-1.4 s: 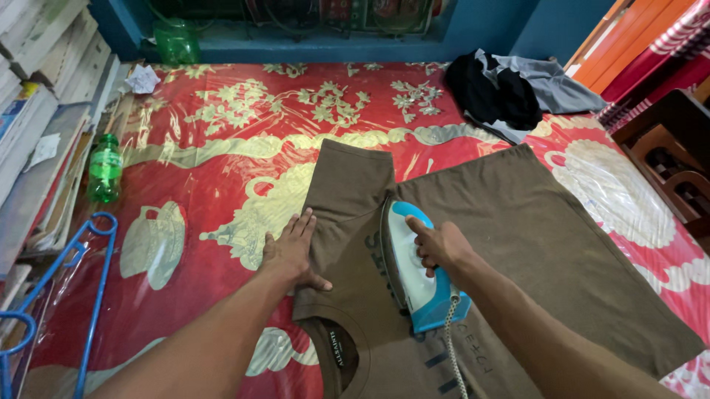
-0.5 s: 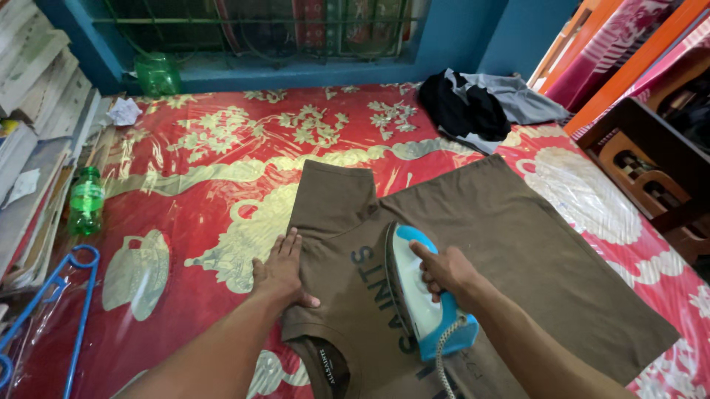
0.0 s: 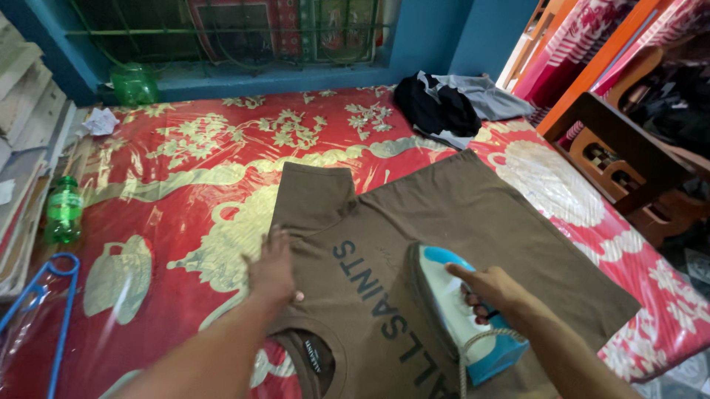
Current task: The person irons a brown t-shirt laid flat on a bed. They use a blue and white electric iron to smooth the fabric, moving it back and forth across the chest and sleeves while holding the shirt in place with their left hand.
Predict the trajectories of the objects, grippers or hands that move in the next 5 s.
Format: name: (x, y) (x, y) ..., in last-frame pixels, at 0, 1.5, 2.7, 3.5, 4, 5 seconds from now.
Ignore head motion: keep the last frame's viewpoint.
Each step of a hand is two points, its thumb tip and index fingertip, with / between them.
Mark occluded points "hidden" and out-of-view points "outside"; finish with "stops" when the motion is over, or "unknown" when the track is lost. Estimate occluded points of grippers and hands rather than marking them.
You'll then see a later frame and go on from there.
blue and white electric iron: (463, 310) (635, 344) (529, 281) (582, 249) (522, 266) (452, 229)
left hand: (297, 292)/(282, 229) (363, 384)/(344, 303) (407, 394)/(360, 325) (405, 390)/(359, 323) (405, 385)/(359, 319) (401, 384)/(357, 317)
right hand: (447, 267)/(464, 295) (620, 305)/(646, 335) (502, 241)/(522, 263) (563, 208)/(578, 232) (493, 229)/(520, 247) (420, 196)/(438, 214)

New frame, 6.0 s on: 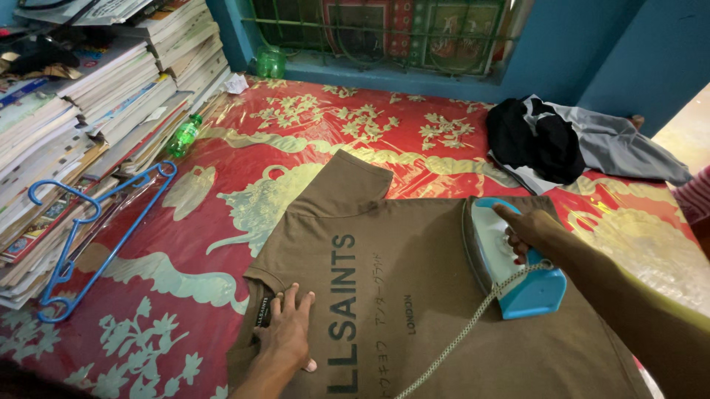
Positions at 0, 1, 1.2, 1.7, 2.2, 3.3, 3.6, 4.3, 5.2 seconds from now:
blue and white electric iron: (510, 257) (549, 251) (548, 252) (568, 253) (579, 263) (611, 350) (631, 386) outside outside
right hand: (498, 206)/(511, 241) (546, 196)/(556, 233) (547, 200)/(557, 235) (563, 200)/(571, 222) (580, 207)/(586, 239) (609, 287)/(620, 333) (628, 317)/(647, 369) (678, 397)/outside outside

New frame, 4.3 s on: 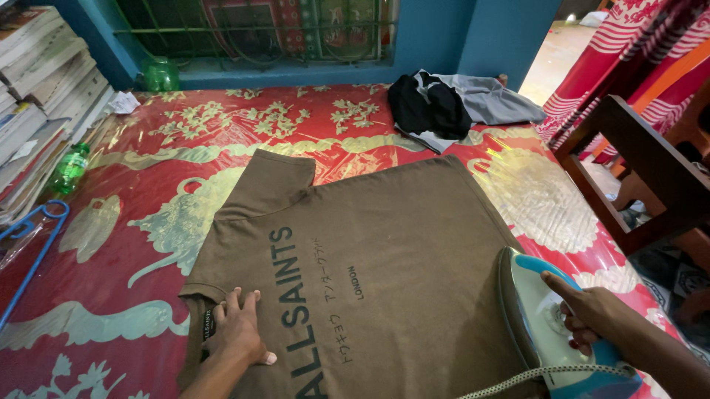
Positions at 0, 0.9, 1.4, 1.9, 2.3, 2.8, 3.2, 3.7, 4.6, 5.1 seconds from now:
blue and white electric iron: (558, 328) (572, 346) (547, 352) (532, 381) (527, 375) (505, 340) (502, 375) (482, 372) outside outside
left hand: (272, 362)/(256, 293) (271, 364)/(254, 294) (270, 364)/(255, 295) (273, 363)/(257, 293) (271, 365)/(255, 295) (270, 363)/(254, 294) (268, 367)/(254, 298) (260, 388)/(239, 308) outside/(236, 320) outside/(231, 349)
right hand: (559, 283)/(571, 321) (579, 313)/(615, 359) (586, 375)/(559, 330) (577, 390)/(578, 363) (565, 392)/(562, 375) (505, 334)/(514, 325) (523, 386)/(521, 375) (509, 386)/(517, 371) outside outside

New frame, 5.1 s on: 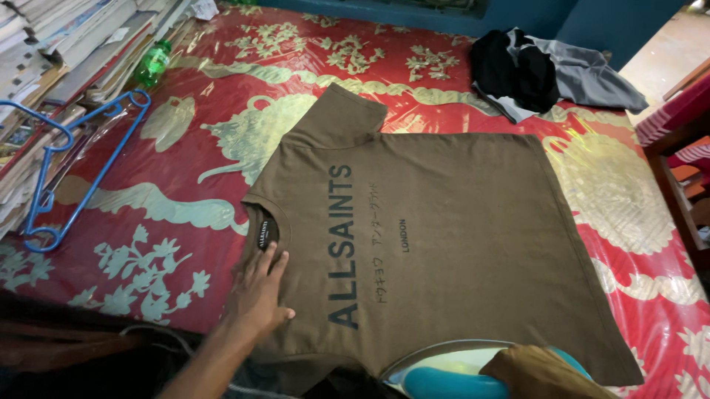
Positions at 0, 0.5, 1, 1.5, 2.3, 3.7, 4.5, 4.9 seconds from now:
blue and white electric iron: (475, 377) (411, 339) (385, 306) (379, 267) (301, 261) (280, 193) (274, 188) (284, 198)
left hand: (293, 316)/(284, 251) (262, 340)/(248, 288) (235, 299)/(237, 283) (237, 278)/(237, 263) (219, 216)/(237, 184) (220, 210)/(234, 191) stops
right hand: (504, 398)/(498, 381) (426, 358)/(441, 346) (393, 316)/(415, 331) (384, 260)/(399, 274) (298, 245)/(312, 258) (269, 172)/(283, 181) (263, 163)/(273, 176) (275, 181)/(294, 188)

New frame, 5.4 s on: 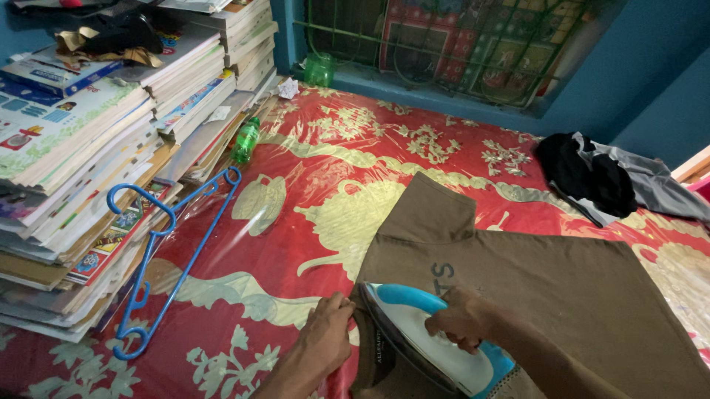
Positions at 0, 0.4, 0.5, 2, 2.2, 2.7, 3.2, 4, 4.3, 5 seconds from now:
blue and white electric iron: (435, 337) (432, 325) (432, 326) (456, 321) (455, 337) (454, 336) (458, 338) (454, 324) (451, 325) (414, 311)
right hand: (432, 331)/(445, 332) (420, 317)/(438, 312) (410, 310)/(434, 307) (440, 272)/(457, 304) (442, 286)/(455, 317) (446, 296)/(461, 324) (466, 285)/(470, 312) (440, 278)/(460, 301) (434, 280)/(452, 305) (400, 263)/(414, 288)

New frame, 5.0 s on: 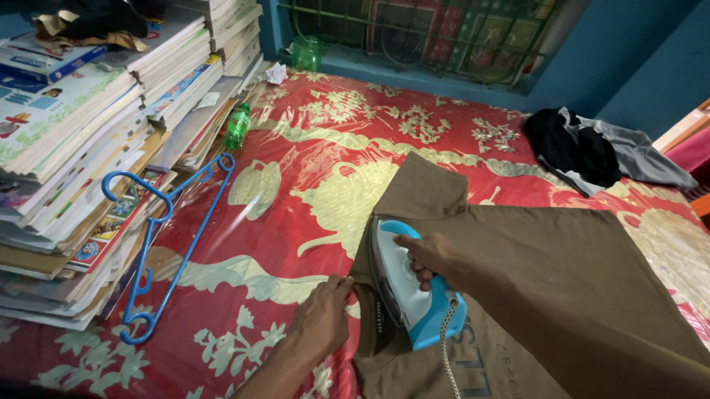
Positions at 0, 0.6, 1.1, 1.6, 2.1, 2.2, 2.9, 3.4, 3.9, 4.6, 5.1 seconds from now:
blue and white electric iron: (413, 282) (409, 297) (405, 281) (415, 289) (423, 320) (425, 334) (408, 295) (400, 288) (404, 291) (403, 286) (406, 292)
right hand: (397, 237)/(412, 260) (396, 247)/(409, 271) (390, 234)/(403, 258) (398, 247)/(420, 269) (403, 278)/(434, 301) (407, 283)/(430, 307) (400, 245)/(411, 268) (387, 240)/(398, 263) (389, 245)/(402, 268) (387, 241)/(401, 262) (388, 250)/(405, 273)

